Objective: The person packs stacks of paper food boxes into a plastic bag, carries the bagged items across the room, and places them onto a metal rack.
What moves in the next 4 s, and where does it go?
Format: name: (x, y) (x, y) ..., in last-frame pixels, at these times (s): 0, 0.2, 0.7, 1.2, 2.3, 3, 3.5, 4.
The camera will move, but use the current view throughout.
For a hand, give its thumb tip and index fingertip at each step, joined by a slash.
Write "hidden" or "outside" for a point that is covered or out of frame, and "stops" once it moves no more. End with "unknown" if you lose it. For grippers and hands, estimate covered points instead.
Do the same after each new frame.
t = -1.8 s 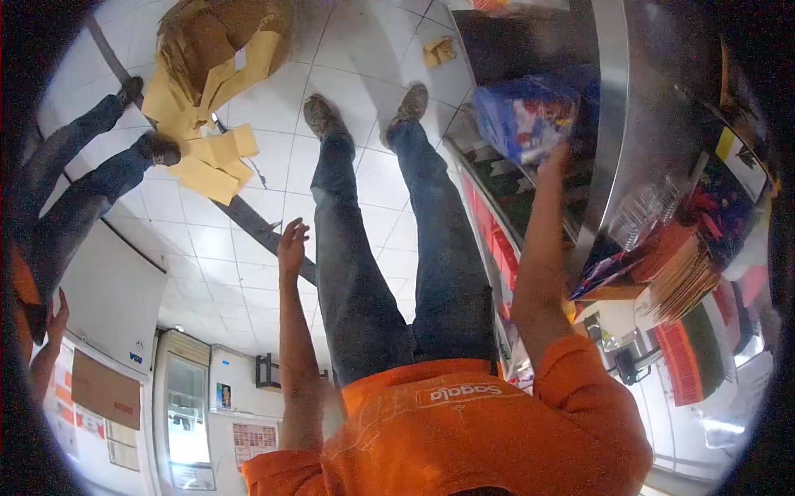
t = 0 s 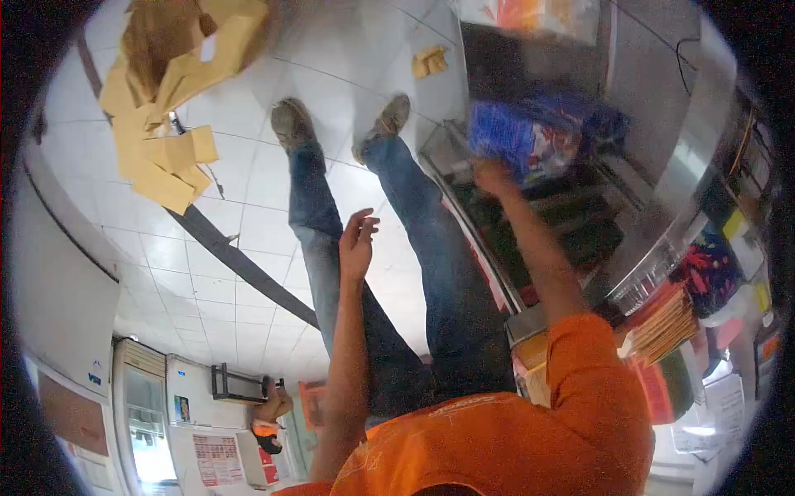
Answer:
left hand: (370, 219)/(373, 210) (347, 227)/(359, 218) (244, 328)/(246, 312) (245, 351)/(246, 334) (316, 354)/(317, 341) (175, 345)/(179, 329) (161, 357)/(168, 342) (308, 359)/(312, 349)
right hand: (474, 168)/(474, 162) (438, 194)/(437, 186) (448, 307)/(455, 262) (500, 281)/(501, 228) (538, 230)/(524, 197) (393, 177)/(387, 166) (268, 197)/(257, 192) (206, 140)/(206, 134)

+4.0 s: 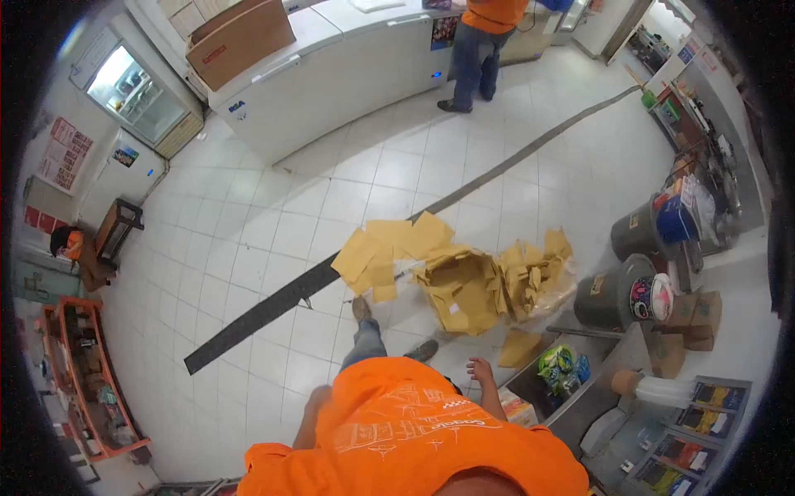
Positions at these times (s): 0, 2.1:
left hand: (334, 390)/(332, 390) (331, 129)/(333, 130)
right hand: (472, 363)/(468, 358) (435, 167)/(436, 173)

